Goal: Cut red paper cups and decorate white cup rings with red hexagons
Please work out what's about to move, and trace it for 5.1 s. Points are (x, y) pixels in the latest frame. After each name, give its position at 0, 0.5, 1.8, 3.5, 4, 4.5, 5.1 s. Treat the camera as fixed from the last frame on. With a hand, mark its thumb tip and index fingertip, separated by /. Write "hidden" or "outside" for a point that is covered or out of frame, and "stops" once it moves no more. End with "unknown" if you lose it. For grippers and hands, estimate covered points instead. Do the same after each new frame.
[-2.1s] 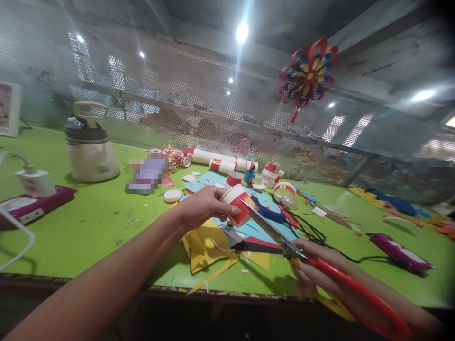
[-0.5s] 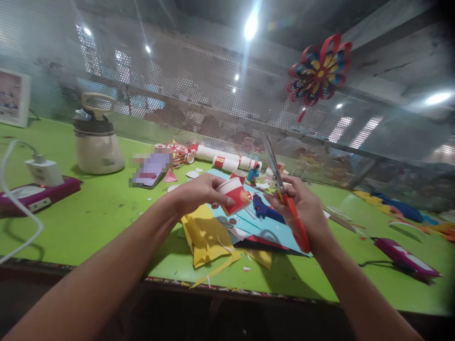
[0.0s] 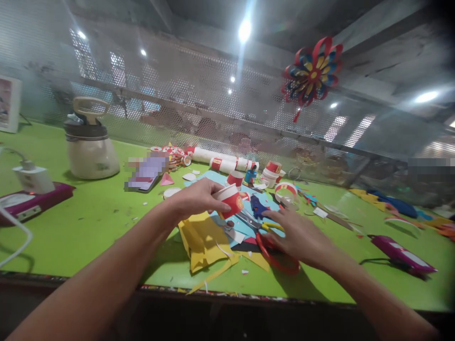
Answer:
red and yellow scissors: (263, 232) (261, 239) (261, 239) (283, 234) hidden hidden (274, 239)
red and white paper cup: (230, 201) (238, 218) (243, 190) (228, 180) (229, 180) stops
left hand: (233, 211)/(231, 209) (238, 230)/(236, 228) (243, 195)/(235, 199) (232, 182)/(221, 187) (231, 183)/(221, 187) (233, 184)/(224, 188) (231, 186)/(229, 186)
right hand: (265, 233)/(261, 216) (238, 226)/(220, 197) (243, 191)/(251, 176) (282, 232)/(274, 250) unknown

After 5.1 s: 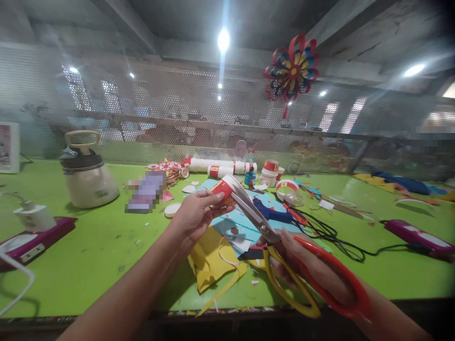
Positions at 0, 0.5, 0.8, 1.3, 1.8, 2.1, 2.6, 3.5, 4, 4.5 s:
red and yellow scissors: (279, 244) (290, 248) (290, 250) (292, 251) (329, 267) (331, 267) (332, 275) (331, 266) (323, 257) (307, 228)
red and white paper cup: (226, 192) (232, 193) (233, 195) (233, 195) (250, 214) (250, 218) (249, 221) (253, 219) (250, 217) (244, 218)
small red paper hexagon piece: hidden hidden hidden hidden (241, 230) (239, 238) (240, 239) (240, 243) (238, 241) (227, 216)
left hand: (227, 196)/(225, 196) (231, 197)/(225, 200) (232, 198)/(228, 200) (233, 200)/(229, 202) (243, 235)/(244, 232) (244, 243)/(243, 241) (240, 245)/(241, 242) (240, 252)/(246, 249) (240, 247)/(245, 247) (233, 221)/(226, 220)
right hand: (278, 231)/(268, 254) (277, 247)/(281, 266) (276, 250)/(272, 262) (279, 250)/(289, 274) (330, 280)/(306, 268) (336, 285)/(314, 261) (317, 282)/(321, 299) (324, 288)/(315, 275) (316, 279)/(299, 255) (287, 237)/(287, 229)

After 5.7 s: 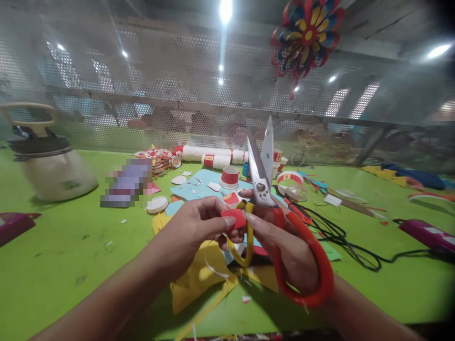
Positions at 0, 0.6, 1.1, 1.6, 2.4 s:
left hand: (244, 220)/(236, 227) (243, 221)/(237, 226) (233, 209)/(238, 230) (242, 218)/(239, 230) (242, 217)/(239, 227)

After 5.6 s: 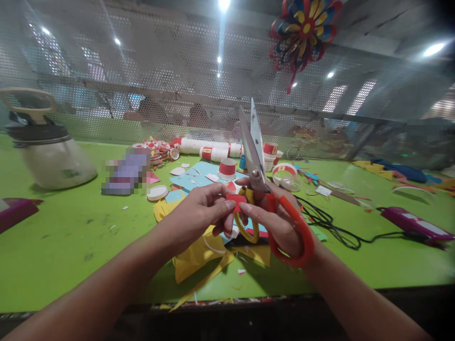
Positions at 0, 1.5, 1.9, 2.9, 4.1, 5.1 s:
red and yellow scissors: hidden (265, 190) (265, 191) (271, 189) (264, 191) (235, 203)
small red paper hexagon piece: (235, 203) (236, 202) (235, 203) (240, 200) (231, 192) (196, 161)
left hand: (243, 202)/(238, 210) (242, 200)/(231, 210) (242, 201)/(232, 211) (242, 199)/(241, 207) (234, 190)/(231, 198) (196, 159)/(196, 166)

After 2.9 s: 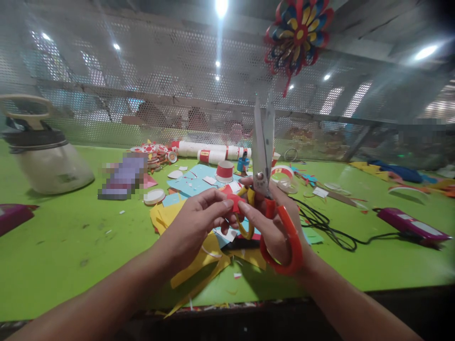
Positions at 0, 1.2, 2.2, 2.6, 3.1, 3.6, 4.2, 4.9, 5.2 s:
red and yellow scissors: (264, 192) (257, 194) (228, 207) (228, 207) (230, 209) (229, 209) (229, 208) (232, 211) (234, 212)
small red paper hexagon piece: (234, 204) (225, 196) (190, 166) stops
left hand: (236, 203)/(235, 211) (228, 194)/(225, 202) (190, 164)/(190, 171) stops
right hand: (242, 205)/(241, 184) (239, 203)/(237, 186) (231, 227)/(216, 211) (231, 225)/(216, 212) (232, 227)/(217, 216) (231, 225)/(216, 214) (233, 228)/(215, 211) (232, 227)/(218, 217) (232, 230)/(219, 215)

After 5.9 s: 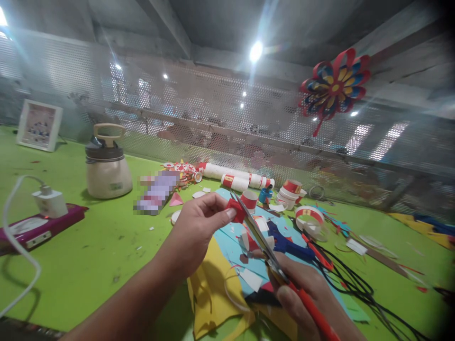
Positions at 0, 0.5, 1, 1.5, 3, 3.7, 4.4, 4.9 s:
red and yellow scissors: (275, 267) (274, 266) (275, 267) (276, 267) (291, 249) (284, 264) (309, 253) (300, 253)
small red paper hexagon piece: (236, 210) (235, 211) (235, 210) (235, 211) (252, 242) (264, 295) (271, 257) (260, 241)
left hand: (242, 210)/(237, 215) (242, 211)/(236, 215) (241, 211)/(235, 216) (244, 212)/(236, 216) (262, 243)/(252, 243) (269, 295)/(269, 295) (286, 268)/(283, 281) (271, 246)/(264, 259)
right hand: (279, 289)/(254, 263) (276, 289)/(253, 262) (275, 288)/(253, 264) (274, 287)/(256, 270) (283, 255)/(271, 251) (267, 280)/(260, 256) (279, 256)/(284, 241) (289, 252)/(277, 242)

